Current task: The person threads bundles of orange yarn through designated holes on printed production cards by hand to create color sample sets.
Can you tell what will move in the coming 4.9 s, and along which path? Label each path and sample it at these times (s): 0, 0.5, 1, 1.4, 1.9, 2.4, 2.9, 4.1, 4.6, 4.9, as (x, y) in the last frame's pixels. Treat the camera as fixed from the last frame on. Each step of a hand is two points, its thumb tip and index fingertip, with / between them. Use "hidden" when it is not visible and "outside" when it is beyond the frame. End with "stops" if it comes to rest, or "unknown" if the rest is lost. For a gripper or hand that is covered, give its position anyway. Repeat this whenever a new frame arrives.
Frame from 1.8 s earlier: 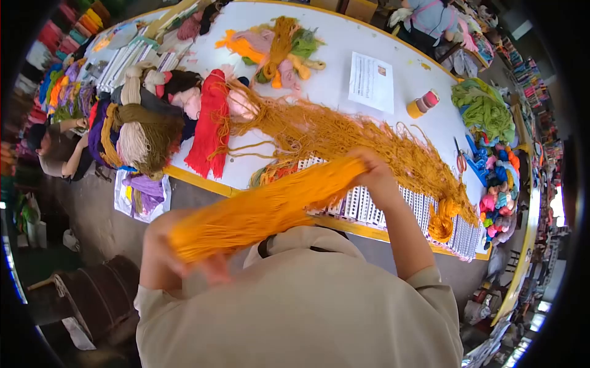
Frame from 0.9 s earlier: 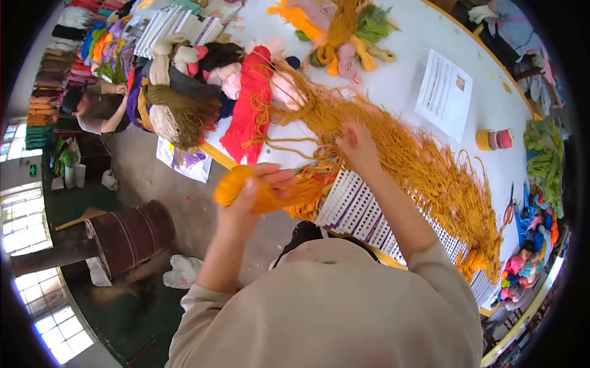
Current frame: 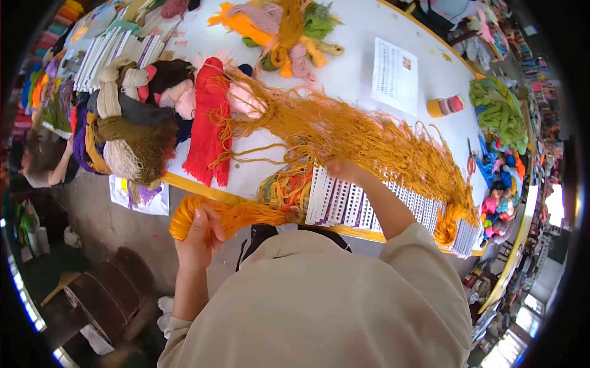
large orange yarn bundle: (207, 216) (241, 180) (272, 208) (256, 225) (250, 238) (246, 236) (238, 235) (287, 195) (275, 179) (209, 182)
thin bunch of orange yarn strands: hidden hidden hidden hidden hidden hidden hidden (323, 171) (307, 172) (369, 215)
left hand: (194, 208)/(210, 212) (267, 171)/(289, 155) (299, 209)/(315, 197) (279, 228)/(298, 214) (271, 240)/(294, 232) (267, 241)/(292, 236) (261, 246)/(281, 237) (312, 199)/(323, 189) (287, 165)/(293, 172) (163, 148)/(162, 151)
right hand: (332, 170)/(330, 164) (313, 173)/(312, 169) (325, 215)/(324, 215) (301, 235)/(300, 230) (298, 247)/(297, 241) (290, 252)/(291, 244) (274, 251)/(274, 243) (321, 204)/(319, 189) (336, 209)/(332, 208) (431, 214)/(431, 216)

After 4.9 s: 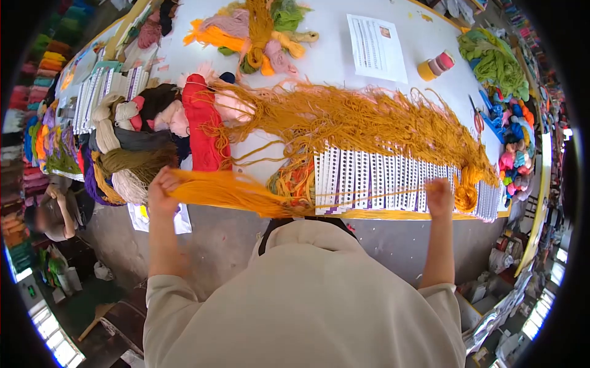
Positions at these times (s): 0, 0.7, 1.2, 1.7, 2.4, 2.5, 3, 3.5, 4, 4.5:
large orange yarn bundle: (212, 190) (279, 166) (282, 163) (275, 164) (285, 165) (281, 163) (205, 175) (151, 281) (192, 319) (186, 332)
thin bunch of orange yarn strands: (383, 194) (376, 169) (374, 171) (372, 175) (371, 172) (366, 173) (243, 152) (251, 162) stops
left hand: (163, 168)/(162, 171) (316, 158)/(315, 162) (316, 157)/(316, 162) (301, 158)/(302, 166) (321, 163)/(319, 170) (306, 159)/(302, 166) (172, 182)/(180, 158) outside unknown
right hand: (443, 180)/(444, 183) (327, 156)/(328, 156) (323, 155)/(324, 154) (322, 158)/(323, 155) (320, 161)/(318, 157) (320, 163)/(320, 156) (320, 166)/(320, 155) (333, 199)/(333, 179) (328, 214)/(330, 192) (323, 216)/(326, 193)

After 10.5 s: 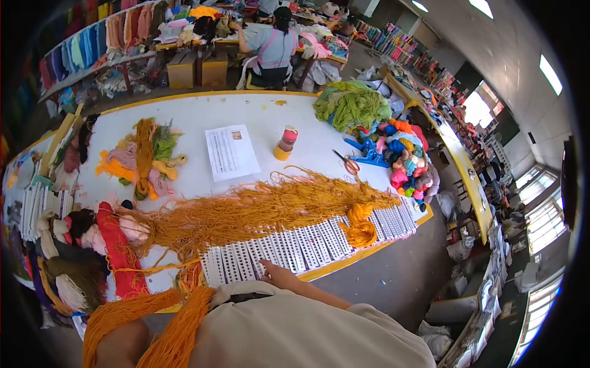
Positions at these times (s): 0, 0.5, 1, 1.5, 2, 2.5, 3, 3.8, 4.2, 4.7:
large orange yarn bundle: (157, 317) (292, 289) (375, 251) (425, 237) (413, 224) (369, 232) (360, 241) (361, 241) (358, 244) (352, 247)
pale green piece of food: hidden hidden (417, 206) (417, 206) (417, 206) (417, 206) (417, 206) (412, 207) (417, 204) (456, 170)

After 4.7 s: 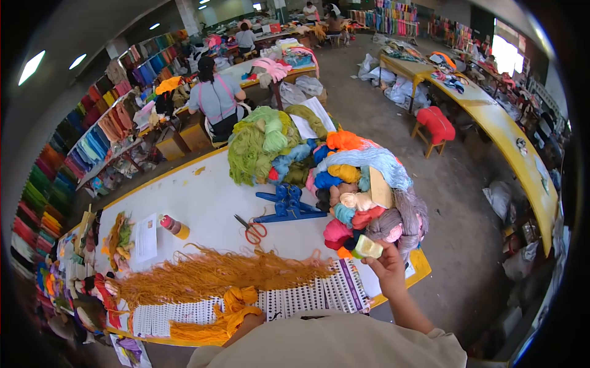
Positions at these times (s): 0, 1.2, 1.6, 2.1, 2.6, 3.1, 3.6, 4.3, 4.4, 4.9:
large orange yarn bundle: (212, 332) (212, 331) (211, 331) (212, 331) (213, 332) (212, 331) (208, 328) outside outside outside
pale green piece of food: (369, 247) hidden hidden hidden outside (413, 363) (389, 282) (392, 279) (393, 277) hidden
left hand: (261, 313)/(261, 319) (266, 313)/(264, 317) (265, 313)/(264, 318) (265, 313)/(264, 318) (264, 316)/(264, 317) (265, 313)/(263, 317) (195, 310)/(199, 313) unknown
right hand: (366, 265)/(373, 246) outside outside outside outside outside/(383, 345) (385, 284)/(386, 281) (389, 284)/(392, 275) (392, 283)/(396, 273) (320, 301)/(316, 290)

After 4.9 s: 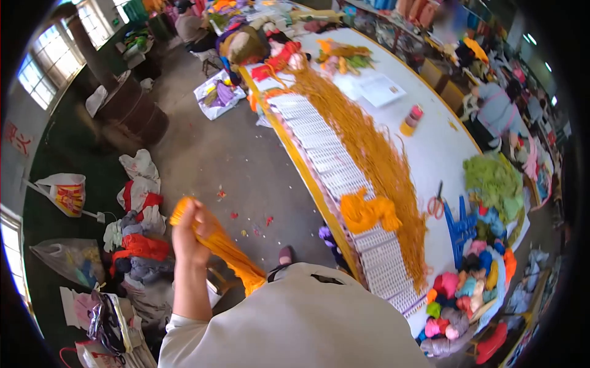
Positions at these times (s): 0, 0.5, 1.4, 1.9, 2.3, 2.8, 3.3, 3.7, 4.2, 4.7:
large orange yarn bundle: (210, 237) (180, 149) (234, 44) (245, 38) (257, 39) stops
left hand: (188, 203)/(198, 206) (178, 144)/(189, 145) (238, 39)/(247, 42) (248, 34)/(258, 38) (260, 36)/(270, 40) (264, 36)/(268, 38) (261, 30)/(274, 34) (262, 33)/(271, 37) stops
right hand: (390, 289)/(400, 282) (332, 230)/(332, 219) (245, 45)/(246, 47) (252, 39)/(254, 41) (263, 40)/(266, 41) (274, 39)/(274, 41) (266, 41)/(269, 40) stops

